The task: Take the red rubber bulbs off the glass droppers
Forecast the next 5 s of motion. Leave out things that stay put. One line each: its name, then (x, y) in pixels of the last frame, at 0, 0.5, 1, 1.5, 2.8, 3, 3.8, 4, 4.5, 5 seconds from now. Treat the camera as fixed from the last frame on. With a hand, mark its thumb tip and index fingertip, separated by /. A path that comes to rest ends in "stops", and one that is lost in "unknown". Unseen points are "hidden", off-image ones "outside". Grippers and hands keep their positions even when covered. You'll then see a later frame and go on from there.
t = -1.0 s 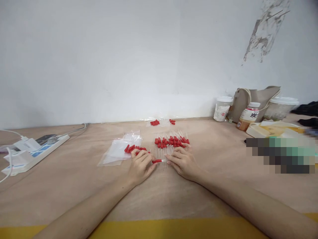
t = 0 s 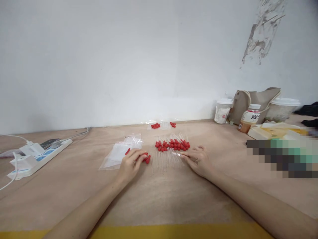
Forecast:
red rubber bulb: (148, 157) (131, 146) (127, 150) hidden hidden hidden hidden hidden hidden hidden
clear glass dropper tube: (179, 155) (161, 154) (156, 163) hidden hidden hidden hidden hidden hidden hidden
red rubber bulb: hidden hidden hidden (150, 147) (161, 165) (161, 168) (152, 172) (149, 154) (127, 151) hidden
clear glass dropper tube: hidden hidden hidden (154, 142) (170, 166) (168, 168) (185, 159) (182, 156) (178, 159) hidden
left hand: (143, 156)/(147, 154) (130, 148)/(129, 146) (131, 148)/(131, 149) (153, 148)/(148, 149) (159, 168)/(159, 164) (162, 170)/(163, 168) (153, 171)/(154, 172) (145, 158)/(150, 152) (131, 149)/(129, 145) (152, 151)/(152, 150)
right hand: (184, 156)/(181, 156) (161, 156)/(161, 158) (151, 171)/(158, 165) (186, 150)/(184, 152) (172, 167)/(169, 166) (171, 169)/(168, 168) (189, 160)/(189, 165) (190, 155)/(185, 156) (181, 159)/(182, 156) (183, 156)/(181, 159)

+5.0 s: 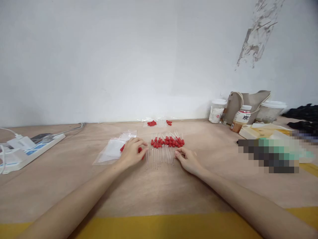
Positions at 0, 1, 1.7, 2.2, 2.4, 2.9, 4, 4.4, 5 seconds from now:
red rubber bulb: hidden (152, 151) (158, 160) (160, 166) (159, 166) (142, 149) (123, 146) hidden hidden
clear glass dropper tube: hidden (159, 143) (167, 160) (167, 166) (167, 166) (172, 157) (165, 156) hidden hidden
left hand: (148, 147)/(147, 146) (151, 152)/(150, 153) (155, 161)/(154, 160) (158, 167)/(158, 166) (156, 165)/(157, 167) (139, 151)/(143, 149) (130, 144)/(131, 143) (157, 139)/(152, 141) (148, 143)/(147, 144)
right hand: (177, 152)/(176, 155) (179, 153)/(177, 153) (170, 162)/(167, 159) (170, 166)/(169, 168) (171, 165)/(170, 168) (178, 157)/(177, 160) (165, 147)/(168, 143) (184, 145)/(183, 145) (182, 149)/(179, 149)

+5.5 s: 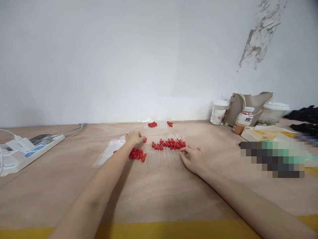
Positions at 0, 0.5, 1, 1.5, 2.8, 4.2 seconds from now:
red rubber bulb: (145, 140) (149, 150) (155, 165) (161, 170) (117, 148) hidden
clear glass dropper tube: (147, 135) (153, 147) (164, 167) (167, 170) (172, 157) hidden
right hand: (183, 152)/(180, 153) (183, 152)/(180, 153) (170, 166)/(166, 159) (170, 169)/(168, 171) (175, 156)/(175, 159) (179, 155)/(177, 159)

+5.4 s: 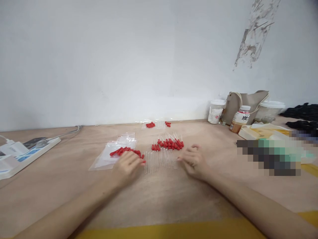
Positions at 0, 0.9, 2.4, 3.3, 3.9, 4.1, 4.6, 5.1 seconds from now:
clear glass dropper tube: (174, 160) (167, 158) hidden hidden hidden hidden hidden hidden
red rubber bulb: hidden hidden (145, 146) (155, 170) (145, 169) (127, 148) (119, 150) hidden
clear glass dropper tube: hidden hidden (150, 140) (162, 170) (171, 165) (175, 154) (173, 156) hidden
right hand: (179, 158)/(178, 162) (168, 160)/(169, 156) (180, 149)/(178, 146) (167, 169)/(166, 170) (179, 164)/(179, 168) (184, 154)/(182, 157) (177, 156)/(175, 156) (177, 153)/(177, 153)

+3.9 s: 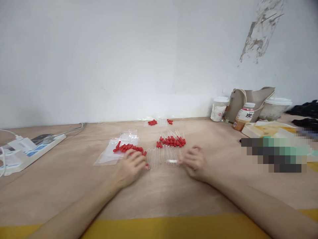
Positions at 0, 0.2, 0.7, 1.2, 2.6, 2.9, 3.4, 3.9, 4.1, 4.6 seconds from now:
red rubber bulb: (147, 165) (129, 144) (122, 147) hidden hidden hidden hidden hidden hidden hidden
clear glass dropper tube: (173, 161) (177, 152) (175, 153) hidden hidden hidden hidden hidden hidden hidden
red rubber bulb: hidden hidden hidden hidden (174, 150) (173, 157) (170, 170) (189, 143) (189, 148) (186, 151)
clear glass dropper tube: hidden hidden hidden hidden (167, 145) (162, 166) (161, 170) (150, 152) (147, 149) (151, 156)
left hand: (147, 165)/(146, 165) (128, 146)/(130, 146) (126, 143)/(125, 144) (139, 142)/(138, 143) (165, 160)/(163, 156) (159, 167)/(158, 165) (157, 170)/(154, 171) (142, 158)/(144, 158) (140, 156)/(147, 150) (151, 160)/(153, 159)
right hand: (182, 161)/(181, 164) (186, 151)/(184, 154) (179, 153)/(177, 153) (180, 150)/(179, 150) (175, 153)/(172, 152) (169, 165)/(166, 163) (171, 171)/(170, 169) (189, 146)/(186, 145) (190, 150)/(188, 147) (186, 152)/(187, 149)

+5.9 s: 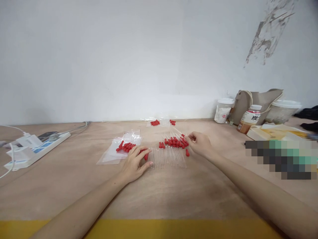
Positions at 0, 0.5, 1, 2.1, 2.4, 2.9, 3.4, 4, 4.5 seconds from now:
red rubber bulb: (184, 137) (174, 161) (172, 163) (192, 145) (191, 148) (191, 152) (191, 152) hidden hidden
clear glass dropper tube: (178, 131) (165, 163) (165, 164) (155, 153) (153, 149) (154, 155) hidden hidden hidden
glass dropper with red bulb: hidden hidden hidden hidden hidden hidden (185, 140) (184, 140) (171, 158)
left hand: (151, 161)/(152, 151) (161, 165)/(164, 161) (164, 166)/(166, 163) (150, 158)/(155, 153) (147, 155)/(153, 148) (155, 160)/(157, 157) (159, 170)/(160, 157) (160, 169)/(161, 151) (158, 161)/(161, 151)
right hand: (186, 139)/(188, 142) (179, 162)/(179, 163) (174, 164)/(173, 163) (194, 147)/(190, 144) (192, 149)/(194, 149) (189, 148)/(190, 151) (190, 141)/(191, 145) (187, 141)/(189, 147) (182, 154)/(182, 157)

